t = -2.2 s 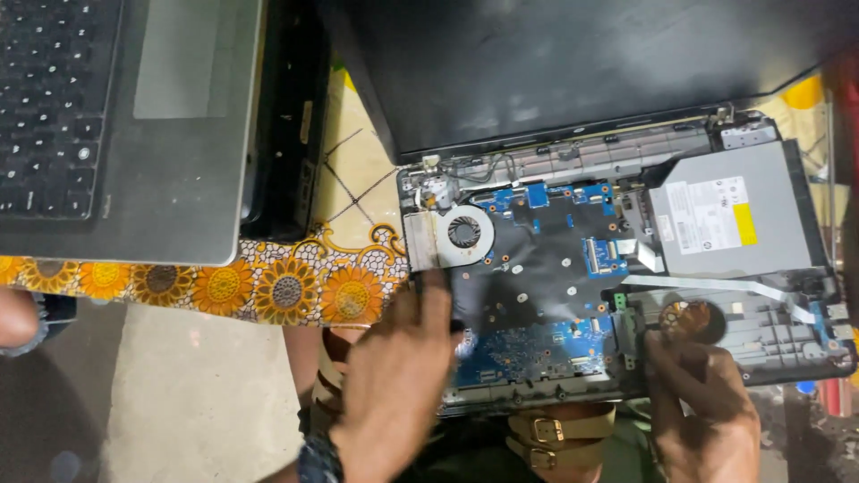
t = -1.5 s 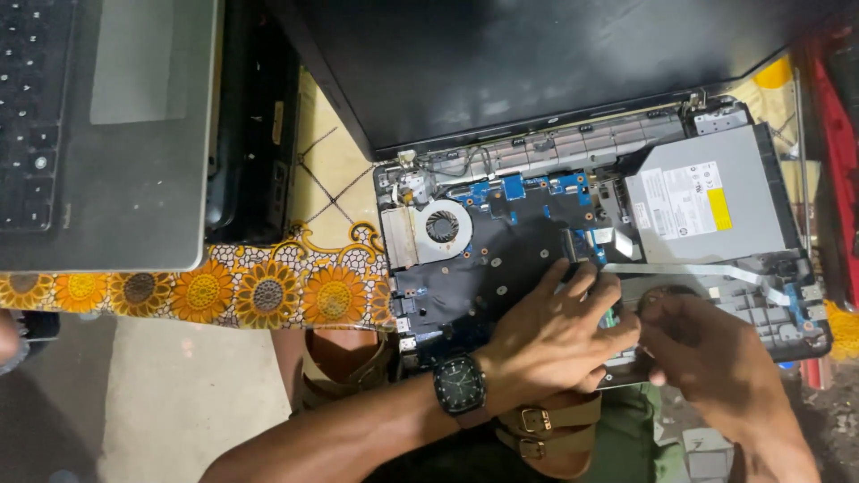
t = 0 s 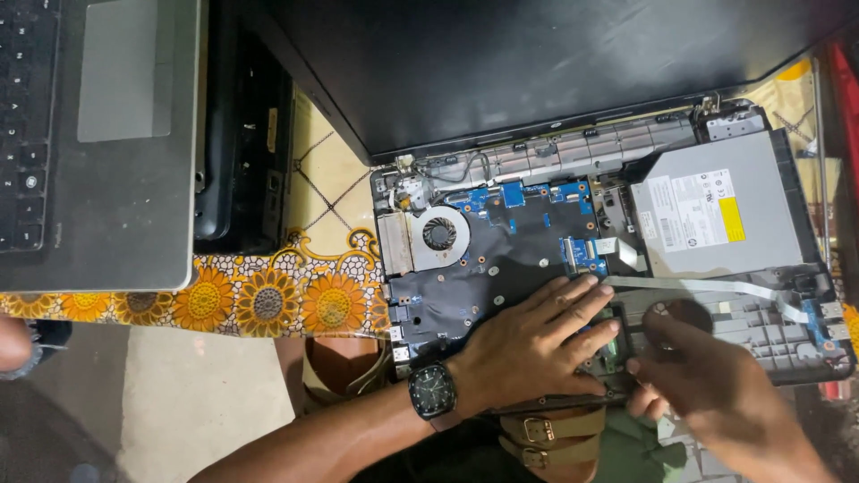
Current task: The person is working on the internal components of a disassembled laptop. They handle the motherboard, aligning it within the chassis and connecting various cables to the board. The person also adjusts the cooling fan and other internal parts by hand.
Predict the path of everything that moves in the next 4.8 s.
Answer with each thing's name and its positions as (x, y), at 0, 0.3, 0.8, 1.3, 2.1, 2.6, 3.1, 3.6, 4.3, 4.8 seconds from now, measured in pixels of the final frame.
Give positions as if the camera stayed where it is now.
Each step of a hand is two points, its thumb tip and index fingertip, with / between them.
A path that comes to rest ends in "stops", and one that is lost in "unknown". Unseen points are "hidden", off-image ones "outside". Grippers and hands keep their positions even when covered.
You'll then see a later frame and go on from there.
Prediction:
blue laptop motherboard with black film: (502, 279) (506, 284) (505, 285) (502, 287) (503, 294) (506, 297) (503, 298) (502, 299) (520, 285) (495, 298)
left hand: (610, 394)/(610, 324) (607, 402)/(611, 326) (614, 392)/(605, 346) (600, 390)/(597, 344) (430, 374)/(377, 289) (419, 357)/(388, 306) (407, 259)/(376, 259) (426, 324)/(366, 229) (391, 406)/(384, 377) (406, 380)/(394, 346)
right hand: (634, 364)/(626, 366) (652, 381)/(635, 333) (628, 391)/(643, 328) (613, 386)/(644, 321) (613, 391)/(652, 320) (649, 372)/(651, 346) (645, 371)/(645, 352) (643, 377)/(640, 350) (643, 373)/(644, 342) (504, 390)/(496, 367)

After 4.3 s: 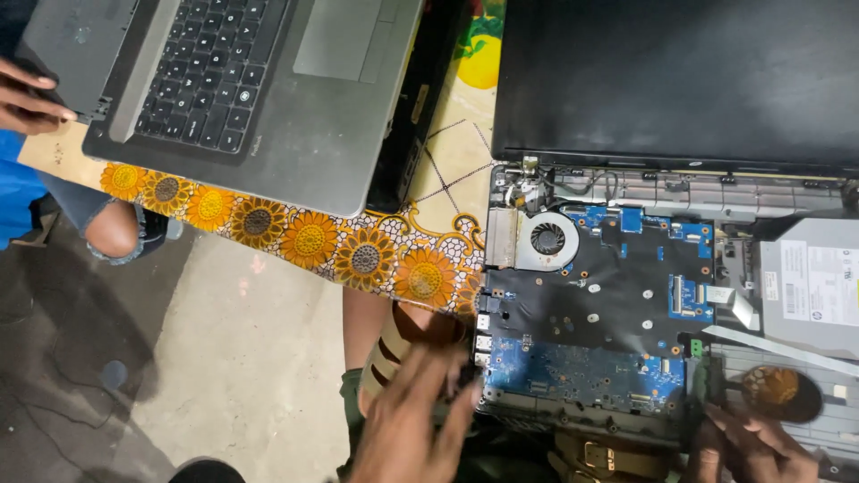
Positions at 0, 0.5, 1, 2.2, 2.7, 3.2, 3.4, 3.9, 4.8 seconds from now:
blue laptop motherboard with black film: (592, 315) (589, 317) (581, 318) (581, 323) (576, 323) (577, 320) (577, 318) (620, 320) (595, 323)
left hand: (476, 391)/(468, 362) (485, 372)/(470, 339) (477, 362)/(477, 342) (455, 360)/(474, 333) (457, 358)/(476, 337) (441, 357)/(459, 320) (437, 369)/(466, 349) (421, 350)/(433, 330) (486, 357)/(507, 334)
right hand: (711, 436)/(718, 405) (571, 411)/(569, 385) (505, 404)/(499, 374) (513, 421)/(505, 387) (513, 418)/(504, 387) (531, 410)/(525, 391) (532, 411)/(524, 392) (563, 418)/(560, 400) (550, 417)/(547, 400)

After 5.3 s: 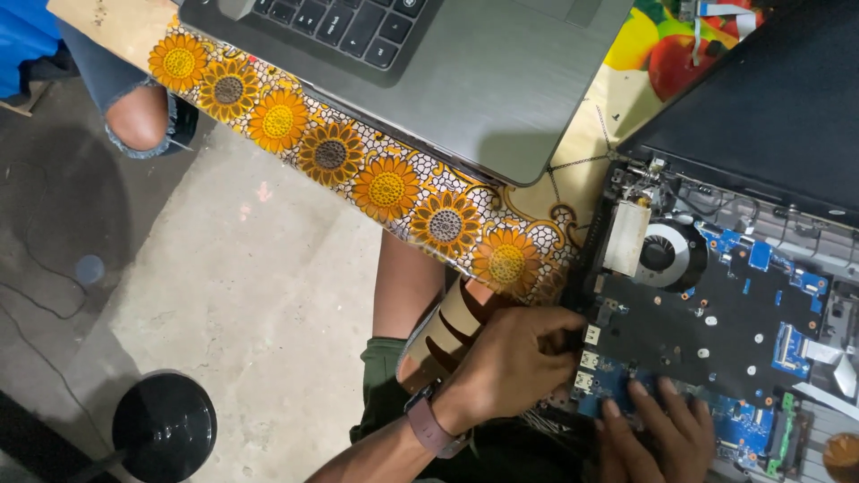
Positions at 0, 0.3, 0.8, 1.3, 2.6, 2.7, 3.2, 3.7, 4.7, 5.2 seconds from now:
left hand: (579, 363)/(596, 341) (572, 358)/(585, 322) (548, 347)/(567, 322) (521, 337)/(545, 311) (536, 340)/(548, 321) (557, 348)/(560, 327) (569, 365)/(569, 343) (558, 343)/(556, 351) (563, 362)/(573, 352) (560, 330)/(552, 361)

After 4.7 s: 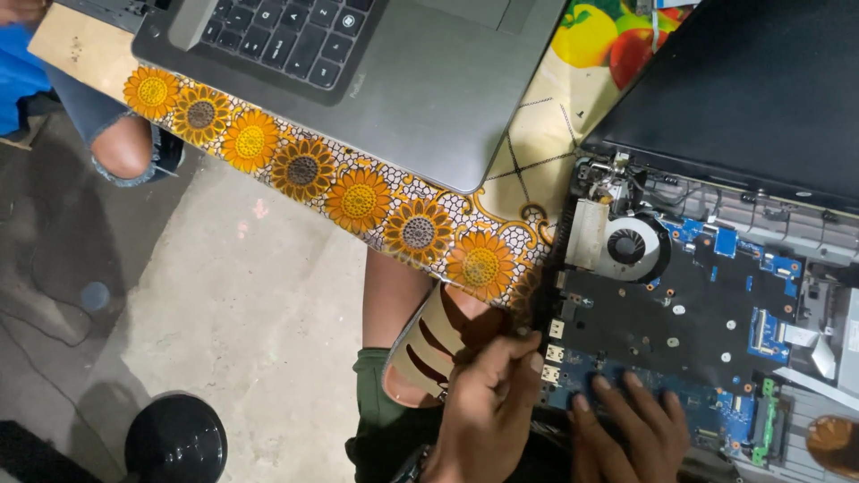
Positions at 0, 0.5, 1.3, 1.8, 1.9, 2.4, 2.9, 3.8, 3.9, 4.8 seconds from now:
left hand: (534, 359)/(546, 349) (531, 327)/(525, 359) (542, 331)/(548, 347) (554, 357)/(561, 360) (556, 358)/(562, 346) (560, 360)/(553, 347) (557, 366)/(566, 369) (564, 344)/(568, 304) (567, 344)/(558, 304) (593, 322)/(596, 233)
right hand: (577, 412)/(574, 404) (578, 415)/(573, 402) (573, 414)/(570, 401) (564, 411)/(565, 399) (568, 408)/(566, 404) (569, 409)/(570, 403) (566, 410)/(564, 396) (566, 413)/(566, 395) (570, 413)/(567, 396) (627, 331)/(647, 283)

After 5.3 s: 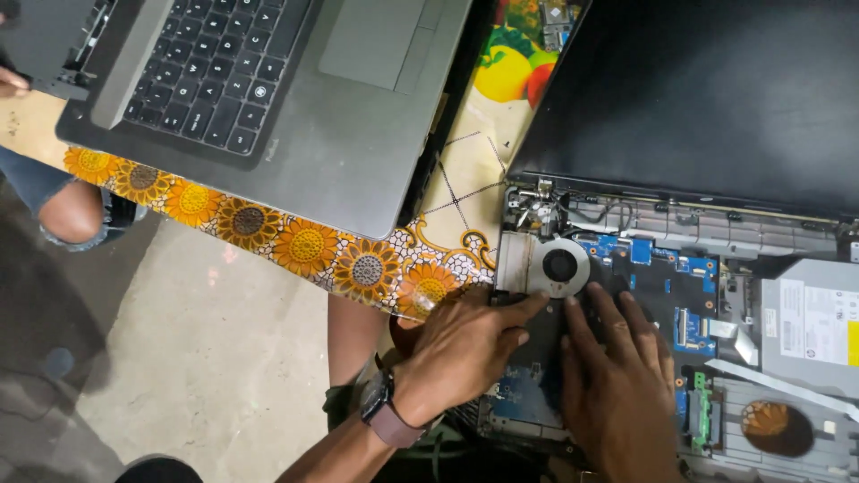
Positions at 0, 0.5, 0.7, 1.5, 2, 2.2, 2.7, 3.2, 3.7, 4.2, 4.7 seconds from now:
left hand: (522, 334)/(548, 290) (516, 326)/(499, 280) (520, 326)/(494, 290) (521, 330)/(496, 301) (512, 443)/(496, 399) (506, 399)/(469, 415) (514, 405)/(516, 368) (504, 370)/(476, 407) (513, 377)/(489, 342) (499, 331)/(486, 297) (509, 279)/(496, 290)
right hand: (566, 347)/(567, 302) (565, 346)/(567, 299) (567, 345)/(568, 300) (555, 350)/(572, 295) (549, 357)/(574, 295) (548, 358)/(578, 297) (549, 358)/(575, 299) (550, 360)/(566, 303) (619, 347)/(647, 305) (747, 415)/(755, 388) (748, 464)/(763, 432)

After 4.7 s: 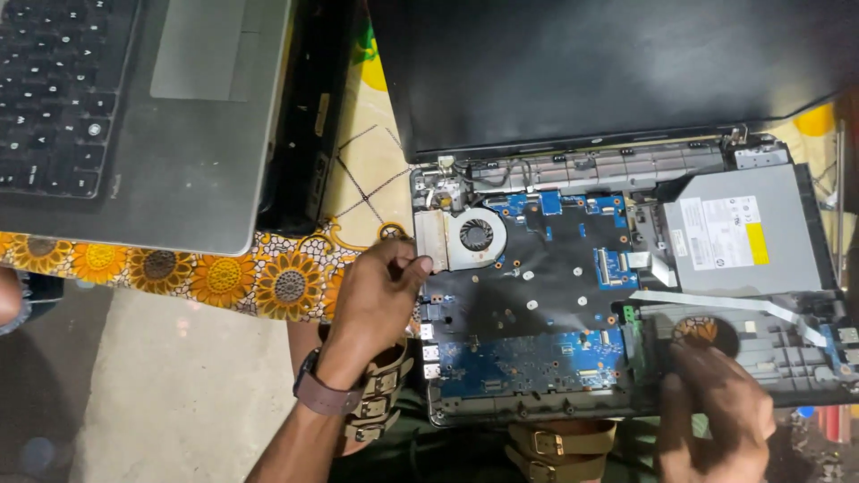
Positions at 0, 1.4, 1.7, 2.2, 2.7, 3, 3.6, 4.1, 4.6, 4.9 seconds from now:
blue laptop motherboard with black film: (529, 298) (530, 300) (530, 300) (530, 299) (530, 301) (529, 300) (527, 297) (538, 292) (524, 302) (515, 311)
left hand: (428, 264)/(417, 277) (469, 411)/(466, 287) (469, 413)/(463, 284) (454, 391)/(462, 284) (457, 386)/(473, 288) (438, 344)/(456, 290) (429, 319)/(416, 289) (327, 380)/(323, 341) (475, 451)/(457, 431) (427, 383)/(439, 345)
right hand: (671, 385)/(678, 352) (638, 398)/(682, 350) (637, 407)/(679, 342) (644, 394)/(678, 337) (636, 330)/(677, 331) (636, 322)/(671, 330) (640, 321)/(679, 334) (649, 322)/(685, 328) (591, 389)/(608, 307) (431, 364)/(418, 325)

